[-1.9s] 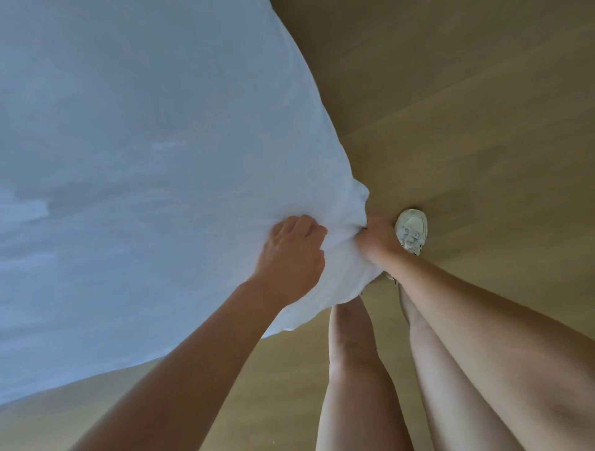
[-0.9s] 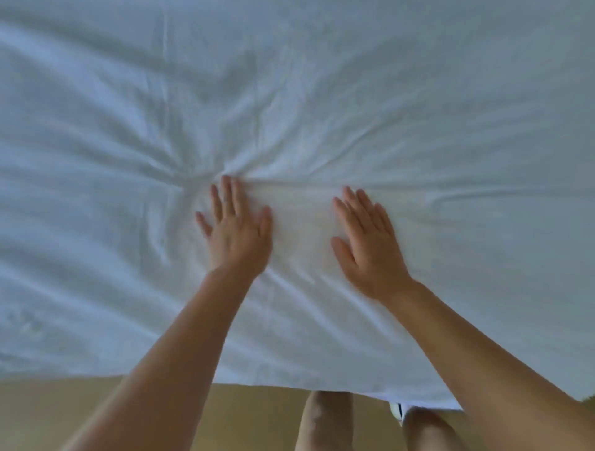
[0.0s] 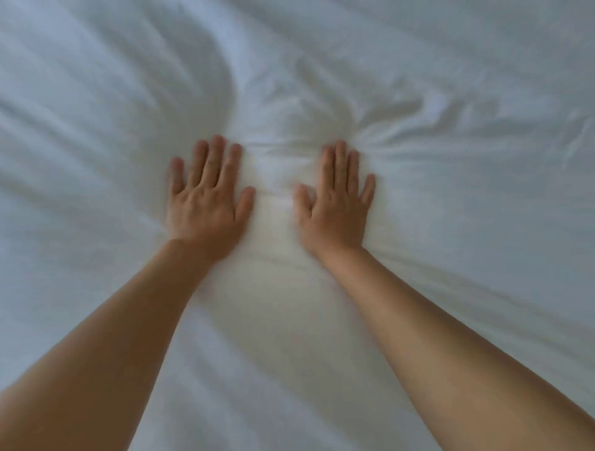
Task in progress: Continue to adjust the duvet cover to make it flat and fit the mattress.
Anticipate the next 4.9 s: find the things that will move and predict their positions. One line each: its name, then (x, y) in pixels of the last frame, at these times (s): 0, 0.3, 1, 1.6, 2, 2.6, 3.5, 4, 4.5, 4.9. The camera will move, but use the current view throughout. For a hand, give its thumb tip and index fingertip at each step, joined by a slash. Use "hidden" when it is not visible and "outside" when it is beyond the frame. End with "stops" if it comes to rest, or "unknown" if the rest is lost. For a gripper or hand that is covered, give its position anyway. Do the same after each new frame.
white duvet in its cover: (297, 186) (225, 154) (154, 19) (175, 5) (182, 34) (149, 86) (118, 188) (101, 225) (71, 254) outside
left hand: (252, 191)/(234, 150) (150, 149)/(115, 110) (43, 104)/(43, 92) (91, 140)/(76, 81) (35, 118)/(74, 143) (39, 187)/(64, 193) outside/(42, 308) outside outside outside
right hand: (298, 187)/(325, 146) (292, 62)/(319, 25) (90, 66)/(116, 44) (104, 138)/(104, 87) (87, 126)/(94, 121) (94, 180)/(103, 190) (92, 271)/(100, 274) (33, 375)/(60, 365) outside outside

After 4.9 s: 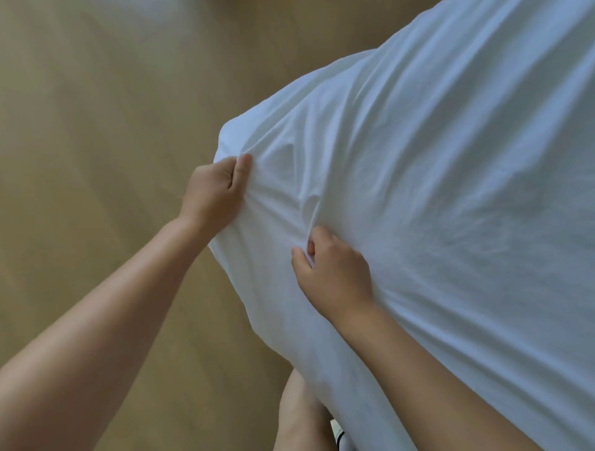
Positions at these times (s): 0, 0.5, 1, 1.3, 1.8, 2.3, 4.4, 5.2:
white duvet in its cover: (437, 214) (435, 212) (432, 251) (438, 264) (387, 217) (391, 212) outside outside
left hand: (242, 152)/(227, 187) (219, 184)/(227, 206) (194, 256)/(200, 280) (185, 234)/(183, 243) (219, 154)/(207, 167) (227, 161)/(237, 179) outside outside
right hand: (297, 239)/(315, 251) (291, 308)/(315, 297) (313, 374)/(306, 366) (289, 359)/(307, 350) (248, 237)/(256, 243) (248, 282)/(261, 268) outside outside

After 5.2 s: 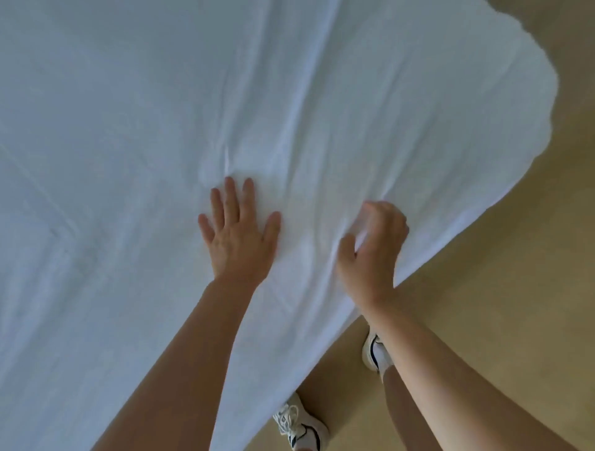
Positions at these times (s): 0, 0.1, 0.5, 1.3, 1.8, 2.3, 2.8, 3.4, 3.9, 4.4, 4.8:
white duvet in its cover: (214, 158) (237, 131) (311, 117) (370, 77) (355, 55) (370, 27) (367, 32) (385, 16) (387, 20) (419, 5) (381, 21)
left hand: (271, 213)/(242, 178) (297, 176)/(264, 146) (430, 211)/(421, 166) (460, 154)/(427, 165) (464, 123)/(454, 120) (501, 64)/(494, 46) (491, 69)/(476, 53) (497, 57)/(463, 60) (495, 60)/(461, 62) (506, 47)/(482, 43) (469, 28)/(435, 32)
right hand: (352, 237)/(362, 208) (334, 180)/(341, 148) (466, 177)/(476, 188) (503, 167)/(516, 180) (519, 115)/(516, 141) (550, 115)/(564, 126) (525, 77)/(520, 83) (493, 60)/(498, 72) (495, 77)/(496, 75) (536, 35)/(538, 74) (491, 91)/(472, 103)

